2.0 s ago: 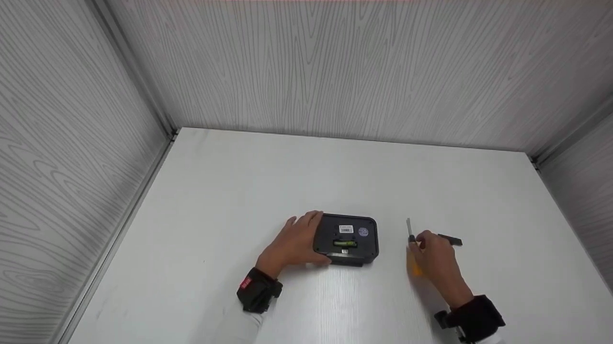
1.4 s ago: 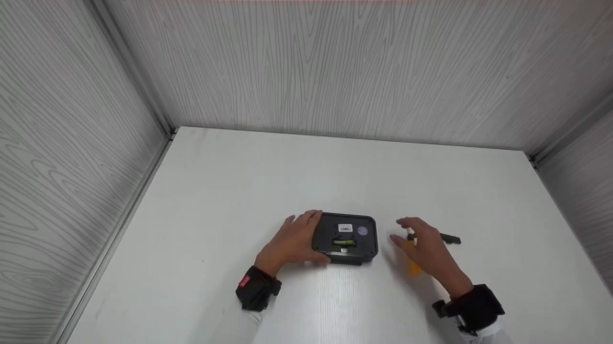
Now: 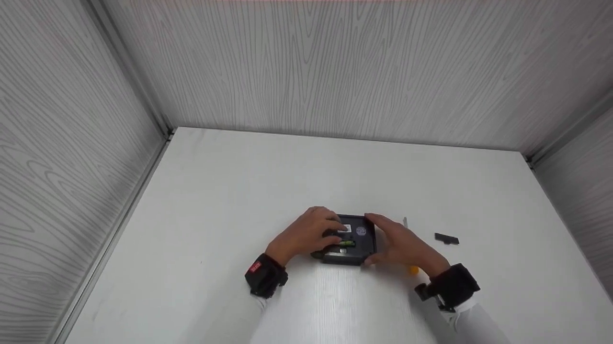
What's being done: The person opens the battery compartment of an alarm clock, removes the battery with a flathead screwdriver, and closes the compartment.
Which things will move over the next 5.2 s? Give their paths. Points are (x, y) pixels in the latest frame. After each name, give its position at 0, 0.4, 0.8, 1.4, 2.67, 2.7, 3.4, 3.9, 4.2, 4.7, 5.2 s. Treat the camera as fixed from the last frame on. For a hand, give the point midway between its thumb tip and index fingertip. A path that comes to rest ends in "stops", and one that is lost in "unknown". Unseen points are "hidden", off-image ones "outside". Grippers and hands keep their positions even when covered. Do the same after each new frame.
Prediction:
green battery: (345, 244) hidden hidden hidden (337, 229) (335, 227) (302, 220) (289, 221) (280, 226) (276, 232) (270, 235)
left hand: (339, 231) (345, 237) (347, 239) (348, 240) (339, 225) (338, 224) (299, 217) (281, 220) (274, 223) (269, 227) (262, 232)

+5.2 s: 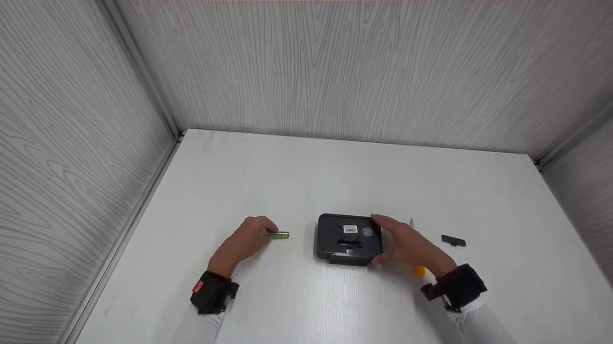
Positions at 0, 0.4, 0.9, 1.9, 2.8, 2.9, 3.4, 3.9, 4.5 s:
left hand: (270, 232) (269, 232) (270, 230) (297, 222) (321, 233) stops

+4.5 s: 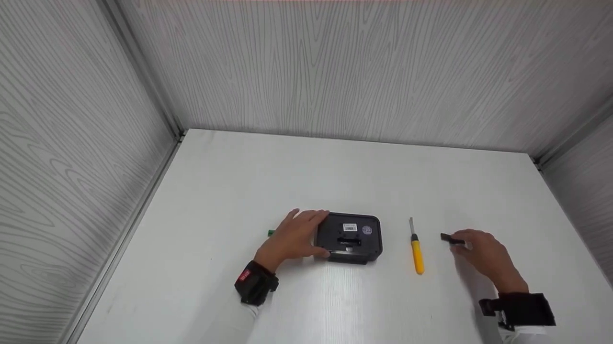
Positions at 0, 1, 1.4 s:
black battery cover: (453, 239) (449, 235) (426, 226)
right hand: (448, 239) (447, 234) (424, 227)

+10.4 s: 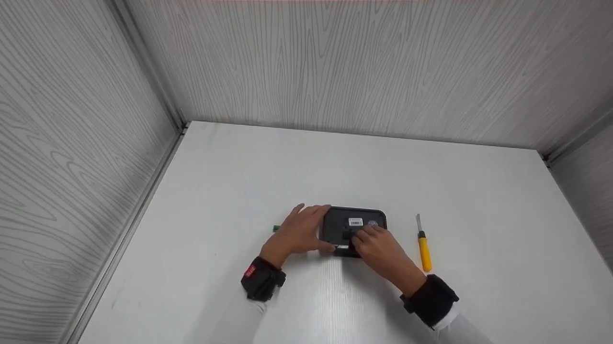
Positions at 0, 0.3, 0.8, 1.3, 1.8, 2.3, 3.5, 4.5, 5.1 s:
right hand: (354, 236) (355, 238) (350, 234) (351, 235) (352, 235) (357, 227) (377, 222) stops

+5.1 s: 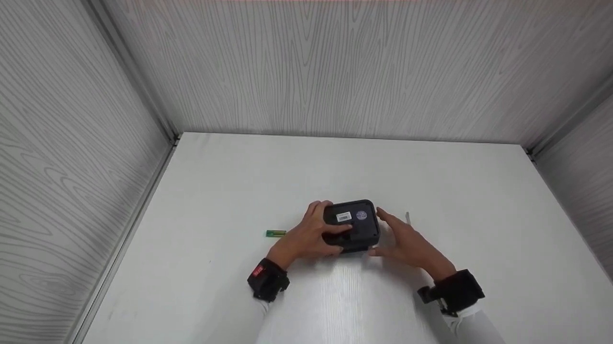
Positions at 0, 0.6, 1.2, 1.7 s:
black alarm clock: (348, 226) (352, 224) (357, 219) (359, 213)
left hand: (342, 233) (346, 232) (350, 228) (353, 222)
right hand: (368, 225) (367, 219) (368, 211) (369, 208)

